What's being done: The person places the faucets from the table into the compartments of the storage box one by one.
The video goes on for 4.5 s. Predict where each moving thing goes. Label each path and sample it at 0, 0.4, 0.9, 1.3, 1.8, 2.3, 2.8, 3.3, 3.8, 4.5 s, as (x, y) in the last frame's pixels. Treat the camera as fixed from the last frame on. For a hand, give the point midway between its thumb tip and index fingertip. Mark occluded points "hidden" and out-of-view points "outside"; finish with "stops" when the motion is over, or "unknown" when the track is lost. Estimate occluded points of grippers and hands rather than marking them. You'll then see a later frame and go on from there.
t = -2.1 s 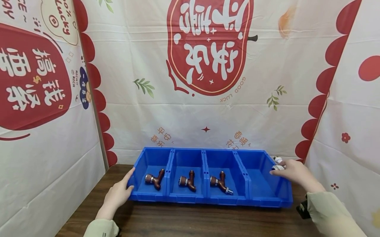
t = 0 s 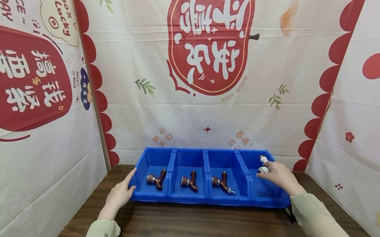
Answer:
white faucet: (264, 165) (262, 164) (260, 165) (259, 166) (259, 167) (258, 168) (258, 169) stops
right hand: (265, 171) (263, 170) (261, 170) (259, 172) (260, 172) (259, 173) (259, 175) (259, 178) stops

